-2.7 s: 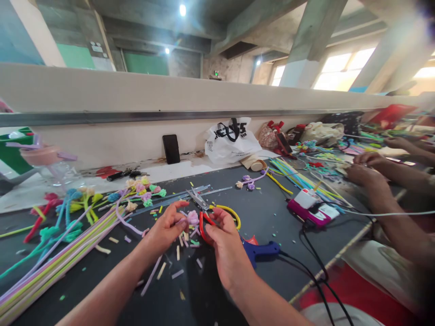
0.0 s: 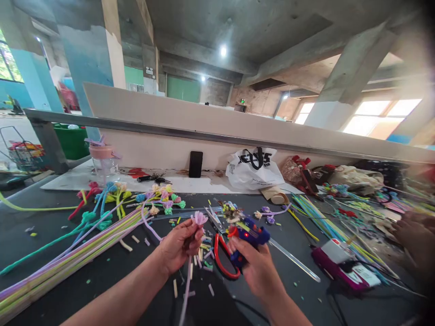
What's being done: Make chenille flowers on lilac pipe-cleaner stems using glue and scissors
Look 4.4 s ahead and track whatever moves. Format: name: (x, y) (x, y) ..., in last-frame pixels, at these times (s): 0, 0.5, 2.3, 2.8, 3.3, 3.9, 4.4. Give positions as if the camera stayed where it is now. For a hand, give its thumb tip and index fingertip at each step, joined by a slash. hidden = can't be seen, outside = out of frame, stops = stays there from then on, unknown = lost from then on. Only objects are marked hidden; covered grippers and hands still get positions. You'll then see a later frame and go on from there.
lilac chenille flower on a pipe-cleaner stem: (198, 220) (211, 229) (209, 231) (204, 223) (199, 218) (194, 213) (193, 213)
blue hot glue gun: (247, 235) (233, 225) (235, 228) (235, 228) (236, 227) (232, 231) (227, 237)
left hand: (198, 223)/(194, 231) (209, 231)/(209, 240) (210, 233)/(205, 237) (203, 227)/(207, 235) (197, 222)/(202, 228) (194, 216)/(190, 223) (193, 215)/(190, 225)
right hand: (235, 237)/(234, 235) (215, 227)/(218, 232) (221, 228)/(224, 233) unknown

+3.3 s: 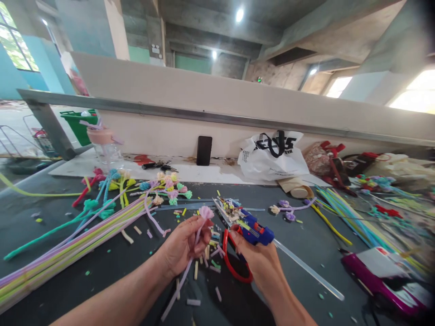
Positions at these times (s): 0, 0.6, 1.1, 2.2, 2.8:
lilac chenille flower on a pipe-cleaner stem: (205, 214) (200, 208) (198, 208) (199, 210) (200, 211)
blue hot glue gun: (251, 228) (246, 232) (238, 237) (248, 232) (243, 235)
left hand: (204, 219)/(210, 226) (199, 212)/(195, 219) (199, 211)/(195, 222) (198, 212)/(198, 224) (199, 216)/(197, 222)
right hand: (233, 230)/(235, 229) (228, 234)/(231, 231) (221, 241)/(227, 239) (230, 234)/(231, 231) (229, 238)/(235, 241)

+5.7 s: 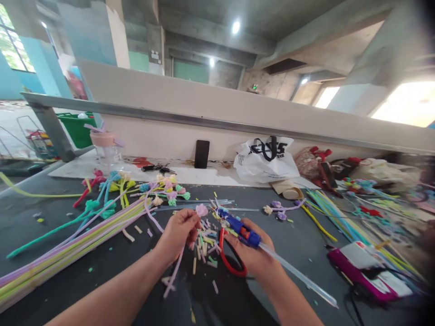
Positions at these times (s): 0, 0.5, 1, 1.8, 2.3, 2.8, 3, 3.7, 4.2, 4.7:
lilac chenille flower on a pipe-cleaner stem: (201, 211) (201, 212) (203, 218) (196, 212) (197, 217) (196, 223) (196, 226) (207, 215) (209, 209) (219, 215)
blue hot glue gun: (239, 230) (263, 316) (267, 312) (278, 306) stops
left hand: (199, 214)/(198, 224) (196, 218)/(197, 226) (198, 223)/(197, 231) (190, 219)/(195, 224) (194, 225)/(197, 227) (196, 230)/(196, 233) (195, 233)/(195, 231) (201, 221)/(196, 223) (202, 214)/(197, 218) (204, 228)/(208, 227)
right hand: (231, 234)/(235, 229) (283, 324)/(256, 291) (299, 303)/(263, 280) unknown

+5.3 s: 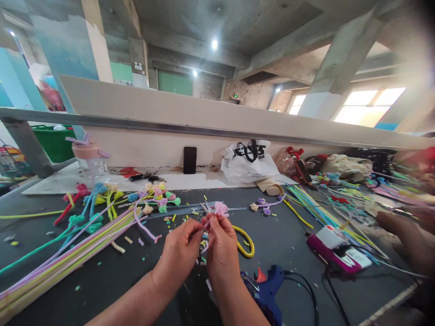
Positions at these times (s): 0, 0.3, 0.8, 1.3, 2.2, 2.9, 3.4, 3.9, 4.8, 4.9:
lilac chenille flower on a pipe-cleaner stem: (220, 210) (223, 207) (221, 210) (206, 218) (171, 253) (183, 235) (197, 223) (198, 225) (194, 226) (194, 227)
left hand: (202, 231)/(205, 234) (191, 224)/(193, 231) (176, 223)/(178, 229) (166, 229)/(168, 233) (196, 235)/(200, 236) (192, 233)/(198, 236) (181, 216)/(181, 220) (191, 217)/(193, 223) stops
right hand: (211, 215)/(212, 219) (216, 214)/(218, 217) (219, 220)/(216, 223) (205, 230)/(203, 238) (175, 269)/(172, 282) (186, 248)/(185, 255) (200, 231)/(195, 241) (195, 234)/(197, 240) (191, 235)/(194, 242) unknown

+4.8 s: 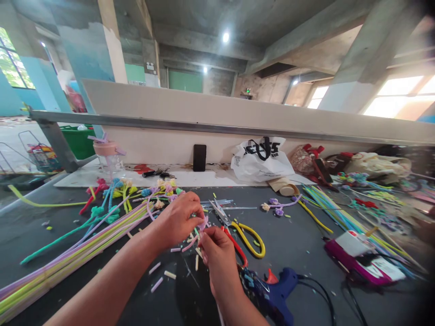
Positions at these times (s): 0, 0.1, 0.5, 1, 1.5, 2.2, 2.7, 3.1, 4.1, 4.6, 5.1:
lilac chenille flower on a pipe-cleaner stem: (203, 224) (203, 224) (203, 223) (202, 223) (204, 223) (219, 216) (214, 214) (214, 211) (230, 235) (218, 224) (222, 223)
left hand: (199, 217)/(202, 221) (198, 217)/(201, 220) (199, 217)/(202, 221) (200, 217)/(200, 220) (203, 216)/(201, 220) (223, 224)/(230, 233) (218, 221)/(220, 226) (216, 216)/(216, 226) (230, 241)/(223, 255) (215, 229)/(214, 242) (218, 230)/(214, 239)

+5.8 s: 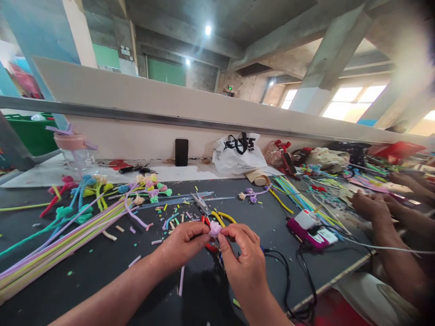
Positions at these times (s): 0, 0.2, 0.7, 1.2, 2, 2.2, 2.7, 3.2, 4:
lilac chenille flower on a pipe-cleaner stem: (215, 230) (215, 231) (214, 233) (195, 215) (191, 211) (192, 211) (190, 220) (187, 220) (197, 201)
blue hot glue gun: (249, 263) (249, 263) (249, 263) (249, 263) (249, 263) (249, 263) (253, 275) (241, 273) (263, 225)
left hand: (211, 237)/(209, 249) (211, 238)/(206, 250) (208, 237)/(205, 247) (194, 220)/(191, 225) (186, 214)/(188, 222) (187, 215)/(189, 220) (188, 224)/(181, 227) (200, 256)/(199, 258) (196, 204)/(194, 212)
right hand: (222, 235)/(221, 236) (223, 236)/(222, 239) (225, 235)/(224, 239) (214, 246)/(210, 251) (229, 247)/(225, 253) (263, 251)/(254, 249) (269, 292)/(244, 258) (264, 264)/(244, 259) (247, 244)/(232, 240)

